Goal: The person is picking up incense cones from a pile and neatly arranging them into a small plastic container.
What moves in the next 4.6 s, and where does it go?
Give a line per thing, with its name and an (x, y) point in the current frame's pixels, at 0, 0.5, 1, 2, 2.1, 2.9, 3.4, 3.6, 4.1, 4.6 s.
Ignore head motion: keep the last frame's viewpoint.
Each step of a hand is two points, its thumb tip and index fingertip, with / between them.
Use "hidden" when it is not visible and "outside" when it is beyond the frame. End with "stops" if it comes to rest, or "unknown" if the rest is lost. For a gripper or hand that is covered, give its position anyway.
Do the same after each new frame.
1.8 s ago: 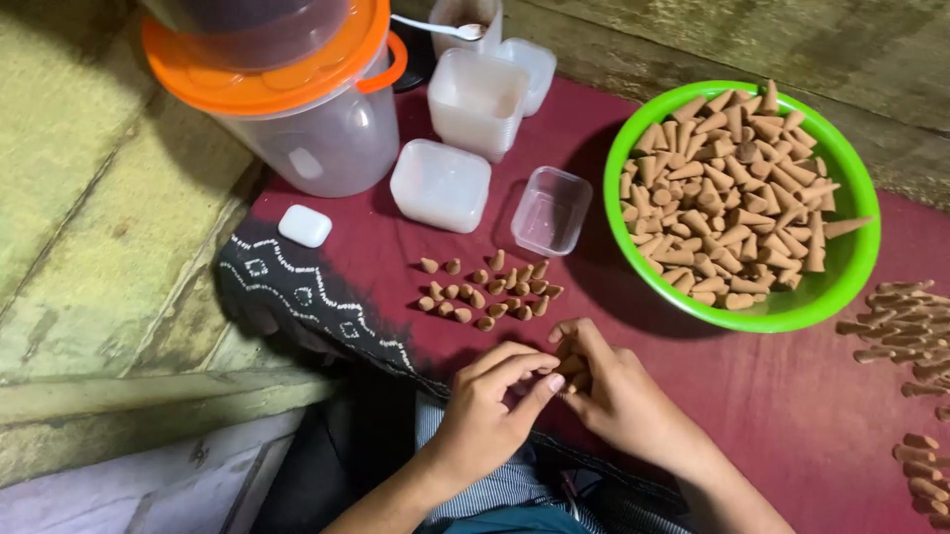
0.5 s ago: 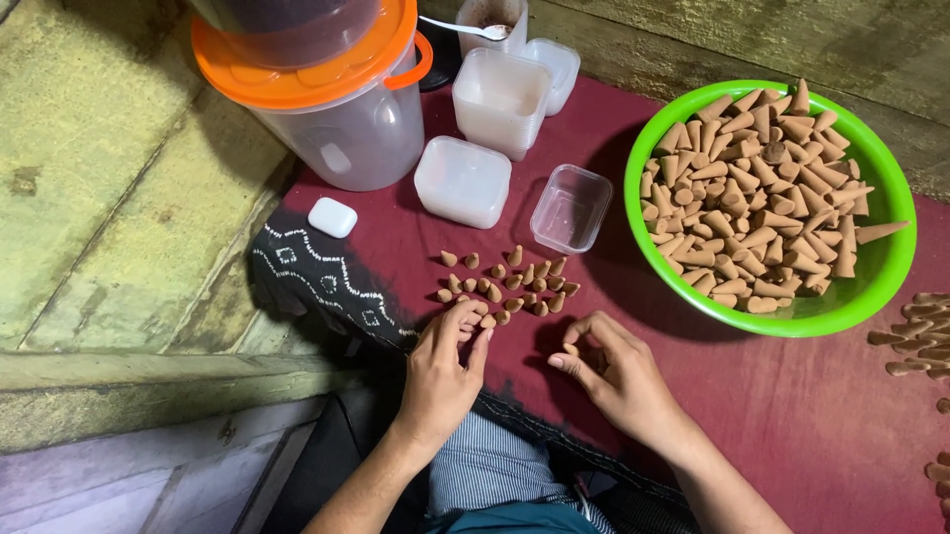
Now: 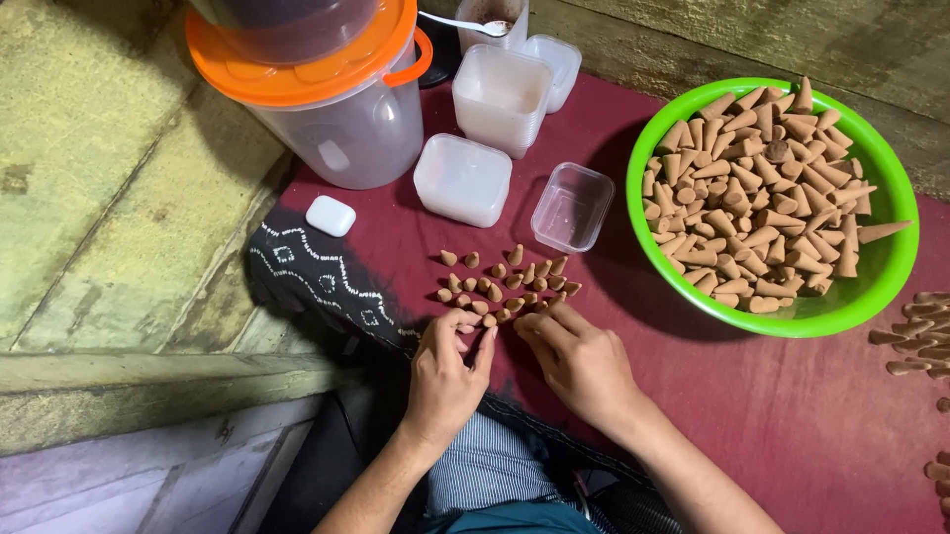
small clear plastic container: (573, 206) (573, 206) (573, 206) (573, 206) (573, 206) (573, 206) (573, 206) (573, 206) (561, 157) (798, 427)
long brown incense cone: hidden hidden (602, 365) (475, 320) (476, 320) hidden hidden hidden hidden hidden
long brown incense cone: hidden hidden (614, 339) (538, 325) (538, 323) hidden hidden hidden hidden hidden
left hand: (496, 328)/(473, 318) (509, 366)/(489, 364) (606, 377)/(606, 354) (479, 327)/(472, 318) (478, 327)/(472, 318) (630, 418)/(599, 431) (705, 348)/(700, 351) (627, 254)/(588, 220) (579, 208)/(574, 204) (790, 473)/(795, 464)
right hand: (523, 335)/(521, 328) (607, 334)/(609, 314) (638, 316)/(617, 302) (544, 337)/(540, 326) (548, 334)/(541, 323) (751, 418)/(768, 456) (801, 434)/(802, 426) (792, 435)/(793, 428) (814, 436)/(811, 436) (833, 490)/(864, 457)

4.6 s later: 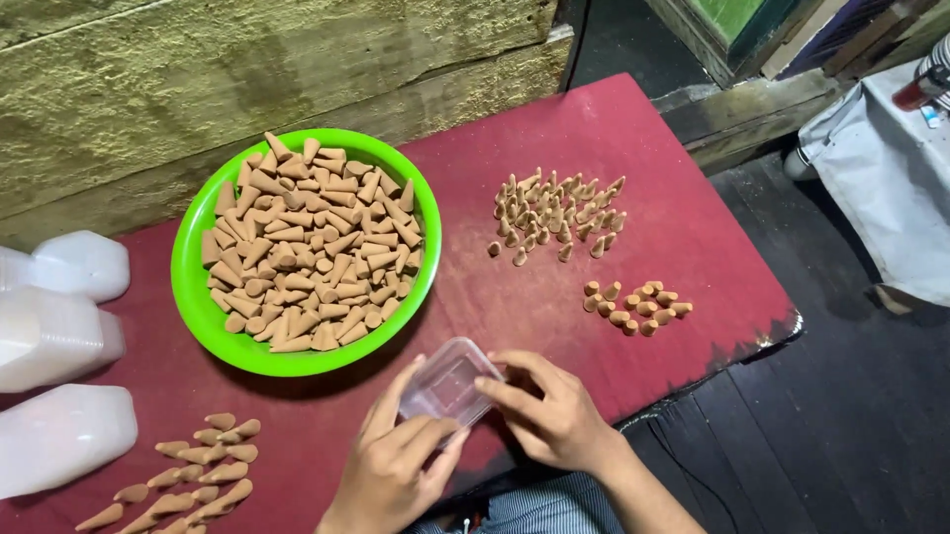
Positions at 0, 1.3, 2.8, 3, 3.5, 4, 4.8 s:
small clear plastic container: (450, 387) (484, 382) stops
short brown incense cone: (589, 304) (503, 363) (500, 352) stops
short brown incense cone: hidden (576, 304) (509, 366) stops
short brown incense cone: hidden hidden hidden hidden (583, 286) (553, 324) (511, 378)
left hand: (460, 433)/(455, 426) (468, 423)/(440, 362) stops
right hand: (509, 404)/(481, 379) (504, 380)/(504, 361) (519, 383)/(517, 366) (512, 377)/(521, 361) (526, 355)/(526, 343) (577, 298)/(579, 285) (537, 398)/(517, 391)

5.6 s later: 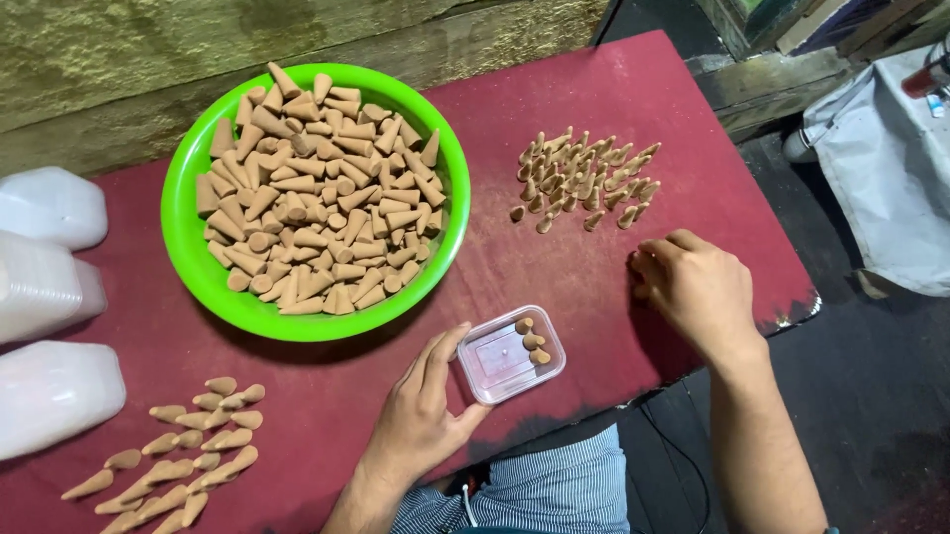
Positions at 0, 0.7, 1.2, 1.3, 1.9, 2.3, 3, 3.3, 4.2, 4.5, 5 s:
short brown incense cone: (638, 260) (506, 332) stops
short brown incense cone: hidden (640, 296) (642, 297) (642, 290) (515, 344) stops
short brown incense cone: hidden hidden hidden hidden (651, 300) (610, 322) (532, 361) (523, 360) stops
short brown incense cone: hidden hidden hidden hidden hidden hidden (670, 299) (670, 299) (675, 298) (676, 298) (540, 358)
right hand: (637, 255)/(649, 263) (518, 339)/(509, 332) (641, 297)/(649, 277) (650, 297)/(639, 287) (539, 354)/(515, 339) (598, 329)/(588, 305) (540, 374)/(534, 355) (532, 368)/(529, 360) (666, 301)/(691, 292) (672, 305)/(686, 300) (548, 385)/(548, 363)

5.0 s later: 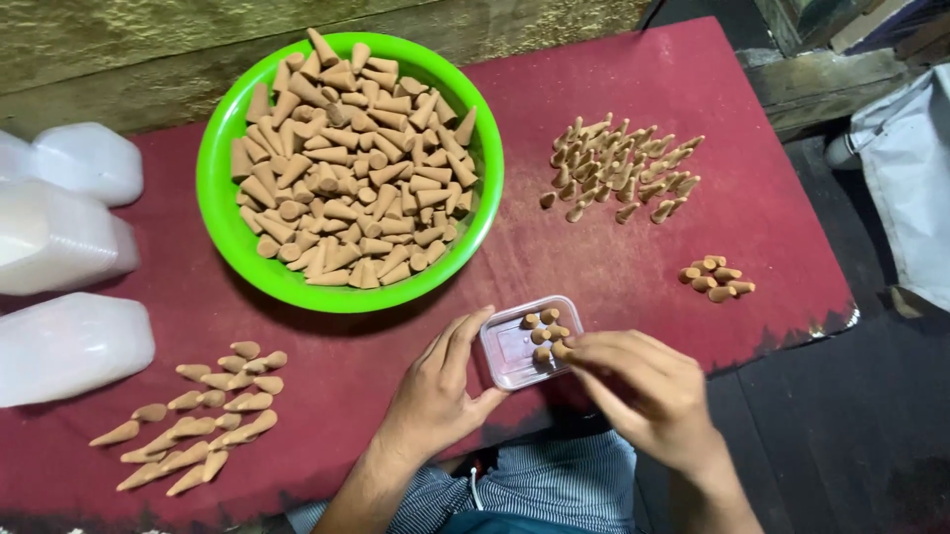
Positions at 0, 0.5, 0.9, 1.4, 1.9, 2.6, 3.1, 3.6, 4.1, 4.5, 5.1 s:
short brown incense cone: (563, 349) (513, 327) stops
short brown incense cone: hidden hidden hidden (681, 275) (514, 348) (497, 330) stops
short brown incense cone: hidden hidden hidden hidden hidden hidden (709, 282) (629, 330) (497, 344) stops
right hand: (569, 376)/(571, 354) (522, 335)/(516, 318) (648, 284)/(650, 276) (687, 277)/(694, 273) (534, 364)/(521, 342) (527, 339)/(495, 327) (695, 281)/(710, 271) (655, 345)/(644, 326) (521, 363)/(488, 340) (511, 355)/(506, 338) (514, 362)/(525, 358)

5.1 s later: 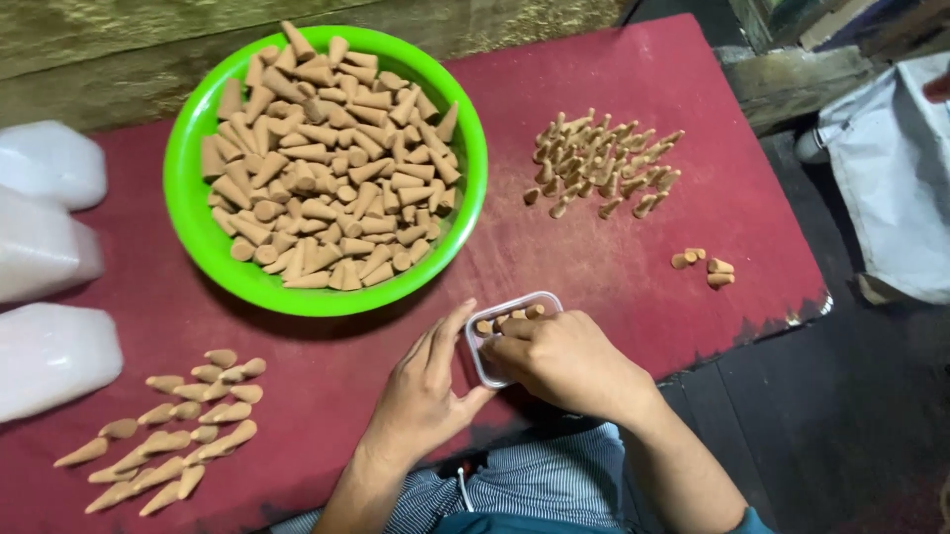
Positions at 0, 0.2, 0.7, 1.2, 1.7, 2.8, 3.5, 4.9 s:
short brown incense cone: (678, 261) (678, 261) (593, 308) (494, 362) stops
short brown incense cone: (695, 255) (695, 255) (609, 303) (512, 356) stops
left hand: (492, 383)/(468, 306) (490, 382)/(466, 305) (493, 380)/(466, 302) (489, 383)/(468, 305) (485, 386)/(464, 307) (495, 384)/(467, 306) (500, 421)/(451, 321) (467, 414)/(461, 395)
right hand: (501, 362)/(512, 358) (539, 345)/(525, 322) (687, 262)/(675, 249) (529, 379)/(495, 357) (621, 325)/(610, 295) (655, 305)/(625, 281) (638, 303)/(647, 284) (564, 367)/(579, 343)

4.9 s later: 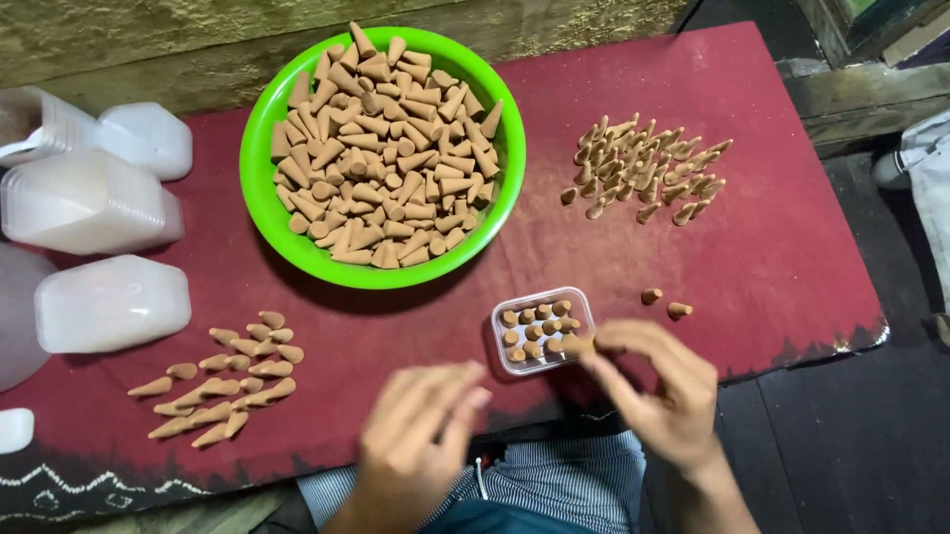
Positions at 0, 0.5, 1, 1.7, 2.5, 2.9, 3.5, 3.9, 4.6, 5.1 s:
long brown incense cone: (576, 344) (564, 316) stops
long brown incense cone: hidden hidden hidden (539, 410) (584, 338) (577, 332) stops
long brown incense cone: hidden hidden hidden (278, 393) (278, 393) (278, 393) (281, 391) (485, 395) (579, 342) (575, 345)
left hand: (483, 391)/(479, 372) (285, 385)/(268, 380) (288, 356)/(264, 370) (530, 414)/(526, 406) (400, 409)/(395, 398) (230, 417)/(213, 415) (261, 379)/(266, 367) (462, 399)/(459, 396) (433, 401)/(428, 396) (310, 437)/(303, 433)
right hand: (582, 361)/(598, 339) (560, 338)/(559, 320) (579, 350)/(577, 332) (556, 417)/(558, 399) (592, 346)/(601, 343) (576, 343)/(577, 335) (581, 361)/(581, 352) (552, 414)/(555, 384) (590, 356)/(588, 337) (583, 360)/(571, 347)

